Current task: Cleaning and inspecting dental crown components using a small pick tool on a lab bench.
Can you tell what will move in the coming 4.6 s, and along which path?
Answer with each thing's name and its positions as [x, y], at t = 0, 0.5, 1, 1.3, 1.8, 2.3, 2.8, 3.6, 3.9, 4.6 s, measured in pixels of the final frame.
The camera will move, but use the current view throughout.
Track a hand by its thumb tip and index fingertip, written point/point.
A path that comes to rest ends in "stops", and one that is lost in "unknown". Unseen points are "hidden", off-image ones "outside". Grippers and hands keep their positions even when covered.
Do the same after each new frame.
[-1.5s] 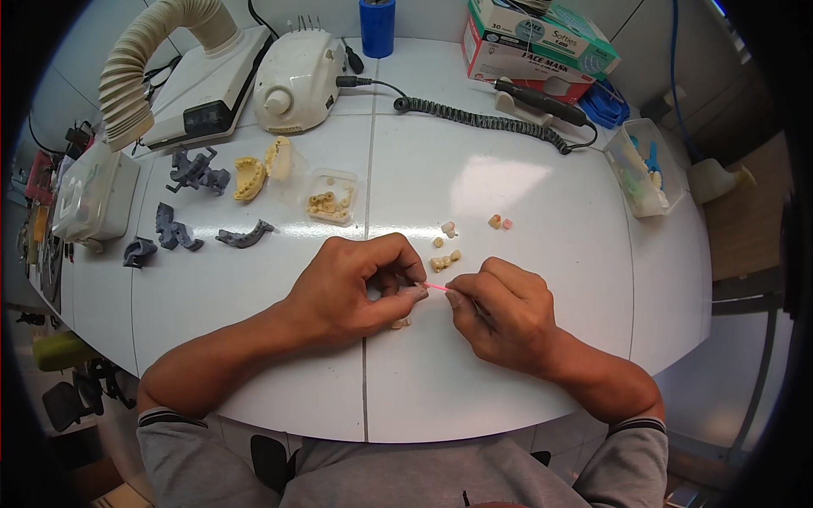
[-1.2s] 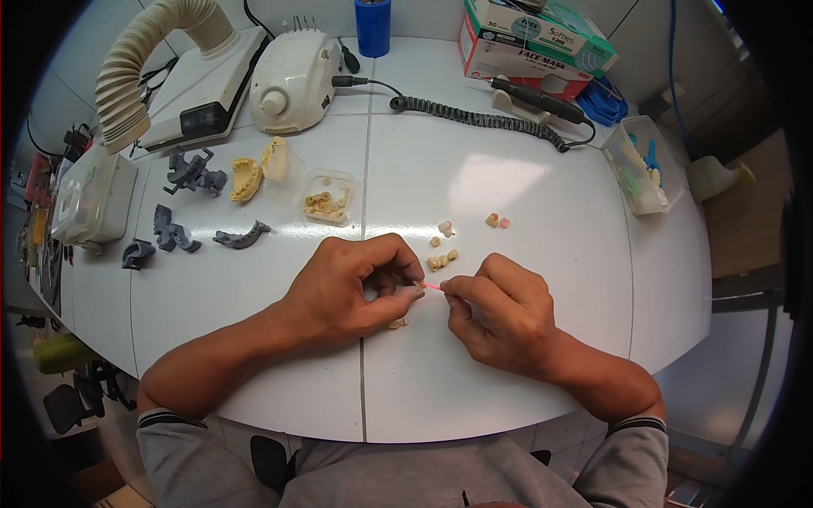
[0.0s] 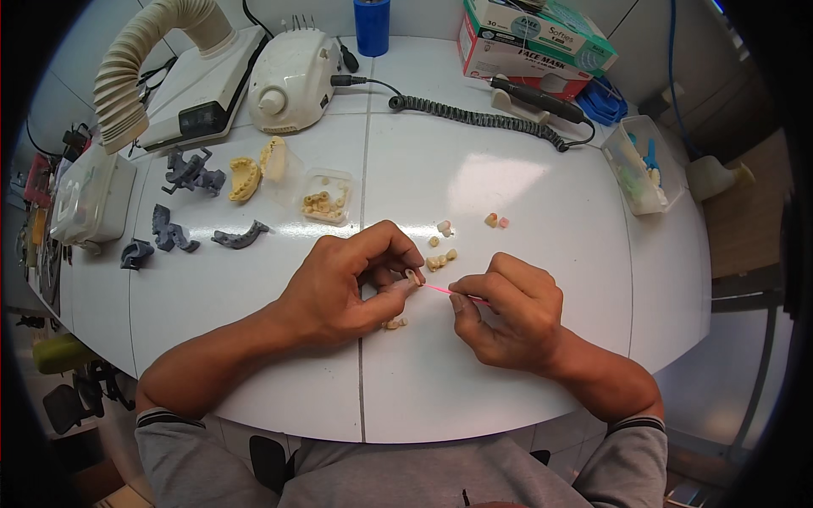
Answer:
left hand: [404, 289]/[409, 266] [404, 289]/[409, 266] [405, 290]/[410, 267] [410, 294]/[411, 274] [413, 298]/[415, 281] stops

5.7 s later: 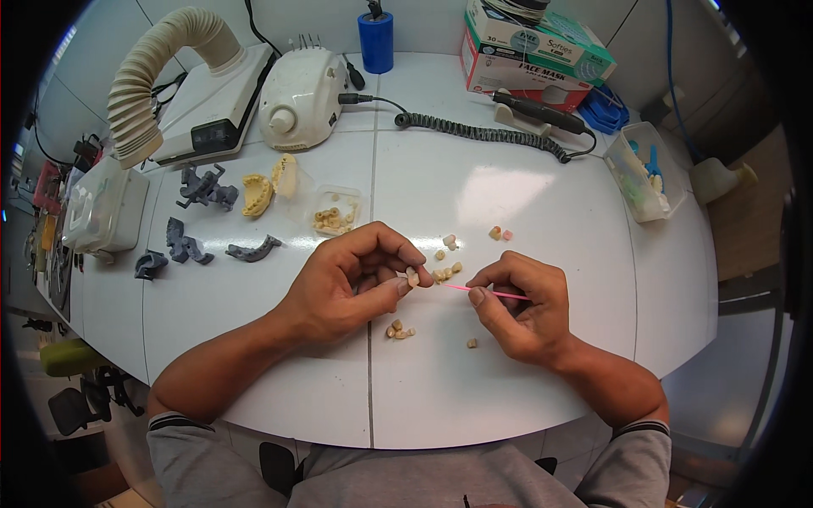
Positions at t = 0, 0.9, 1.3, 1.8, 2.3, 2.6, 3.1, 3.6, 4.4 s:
pink pick tool: [485, 292] [485, 290] [486, 291] [471, 299] [468, 305] stops
small beige dental crown: [413, 277] [411, 278] [415, 281] [421, 291] [424, 297] stops
left hand: [402, 287]/[414, 259] [400, 286]/[419, 258] [404, 291]/[418, 270] [411, 303]/[423, 289] [415, 306]/[426, 295] stops
right hand: [477, 295]/[477, 292] [475, 292]/[474, 290] [475, 291]/[475, 288] [463, 301]/[466, 296] [462, 308]/[460, 299] stops

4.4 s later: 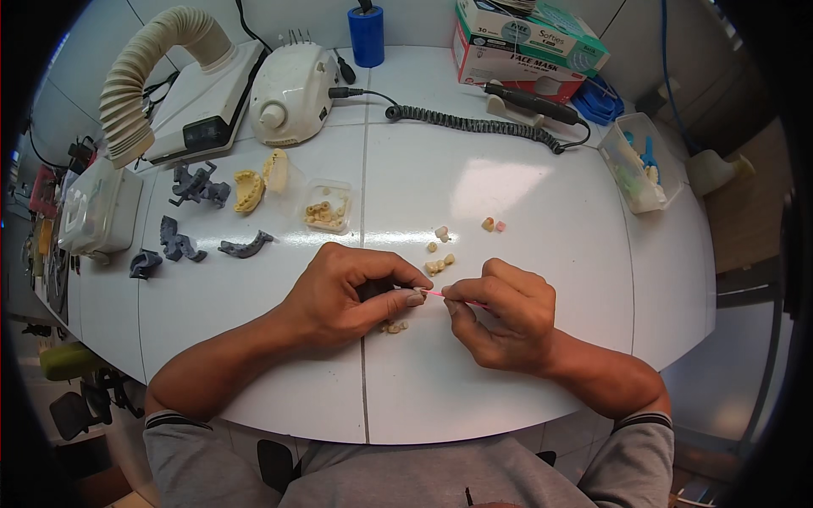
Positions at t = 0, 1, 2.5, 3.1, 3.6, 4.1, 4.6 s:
left hand: [413, 301]/[421, 289] [414, 300]/[418, 291] [415, 301]/[419, 292] [411, 303]/[418, 294] [403, 302]/[412, 291] [403, 295]/[400, 287] [401, 295]/[415, 273]
right hand: [460, 302]/[456, 294] [460, 302]/[452, 293] [459, 303]/[456, 298] [459, 306]/[458, 299] [470, 305]/[467, 300] [470, 297]/[468, 292] [473, 298]/[472, 292]

